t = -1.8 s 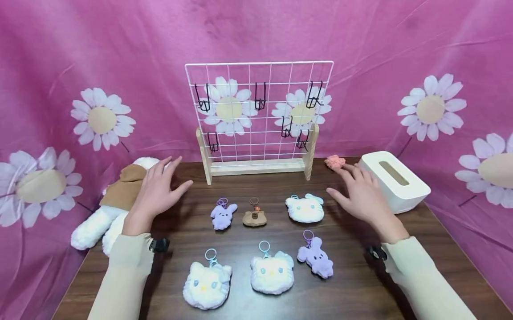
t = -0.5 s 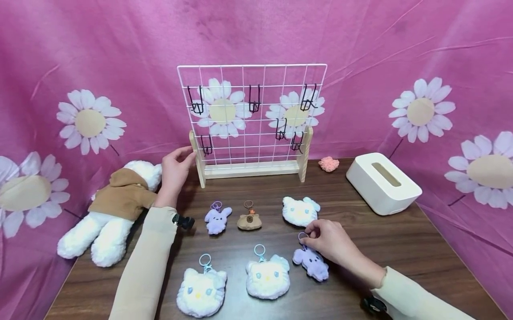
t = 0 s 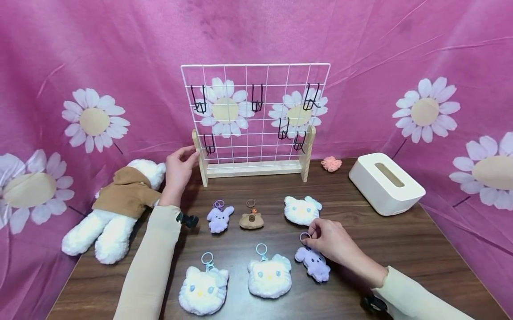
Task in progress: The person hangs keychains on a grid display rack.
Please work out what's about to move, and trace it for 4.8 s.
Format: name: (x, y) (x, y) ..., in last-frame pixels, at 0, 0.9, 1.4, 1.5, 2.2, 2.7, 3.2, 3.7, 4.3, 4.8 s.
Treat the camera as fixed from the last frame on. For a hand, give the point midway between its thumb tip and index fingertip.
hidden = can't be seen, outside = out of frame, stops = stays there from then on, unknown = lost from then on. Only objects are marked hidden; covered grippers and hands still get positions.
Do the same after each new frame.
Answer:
purple plush bunny keychain: (313, 263) (312, 258) (308, 243) (307, 238) (309, 205) (307, 189) (307, 175) (301, 170) (298, 165) (296, 164)
right hand: (312, 243) (315, 232) (317, 223) (318, 220) (322, 189) (319, 170) (317, 156) (313, 152) (311, 147) (311, 145)

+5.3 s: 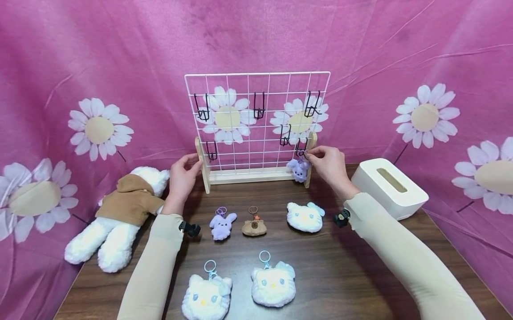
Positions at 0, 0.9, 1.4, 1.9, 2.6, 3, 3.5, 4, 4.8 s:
right hand: (314, 154) (301, 194) (285, 223) (275, 244) (268, 259) (269, 260) (269, 260) (269, 258) (270, 252)

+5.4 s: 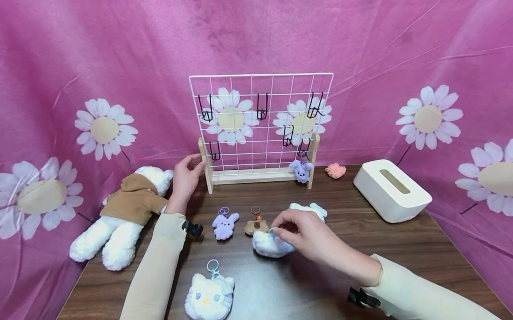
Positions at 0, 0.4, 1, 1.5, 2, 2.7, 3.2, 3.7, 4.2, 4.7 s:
white plush cat keychain: (273, 244) (281, 233) (283, 205) (281, 189) (289, 175) (294, 169) (291, 165) stops
right hand: (279, 234) (286, 212) (292, 182) (293, 163) (299, 152) (303, 144) (300, 142) (298, 140) (298, 138) (302, 142)

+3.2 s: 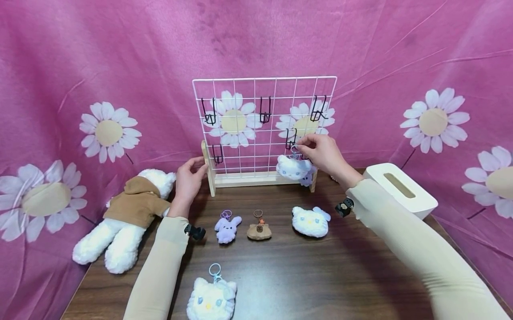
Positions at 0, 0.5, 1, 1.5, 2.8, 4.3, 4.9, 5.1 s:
right hand: (303, 145) (301, 143) (301, 141) (305, 145) (276, 197) (219, 266) (217, 272) (218, 273)

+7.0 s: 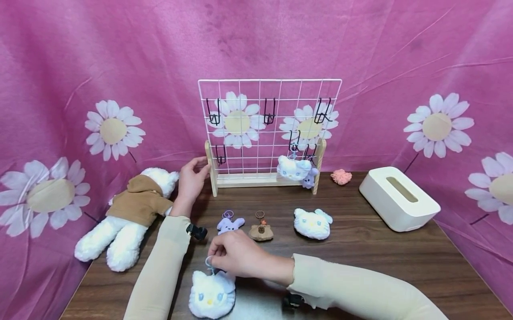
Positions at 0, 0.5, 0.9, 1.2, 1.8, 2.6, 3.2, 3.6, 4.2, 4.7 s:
white plush cat keychain: (212, 294) (212, 276) (212, 258) (213, 254) (219, 225) (223, 194) (223, 186) stops
right hand: (212, 264) (211, 255) (210, 247) (210, 238) (215, 205) (222, 177) (225, 167) (226, 165) (227, 161) (228, 160)

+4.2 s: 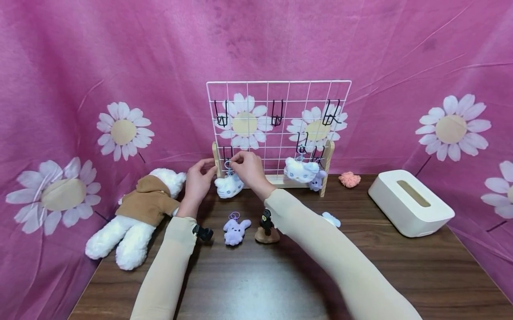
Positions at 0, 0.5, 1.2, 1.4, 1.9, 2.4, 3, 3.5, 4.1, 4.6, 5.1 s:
white plush cat keychain: (331, 220) (331, 220) (331, 220) (331, 220) (331, 220) (331, 220) (321, 231) (317, 233) (318, 234) (318, 235) (322, 237)
right hand: (234, 162) (235, 161) (253, 175) (269, 182) (313, 194) (332, 208) (328, 219) (322, 220) (325, 223) (323, 220) (323, 215)

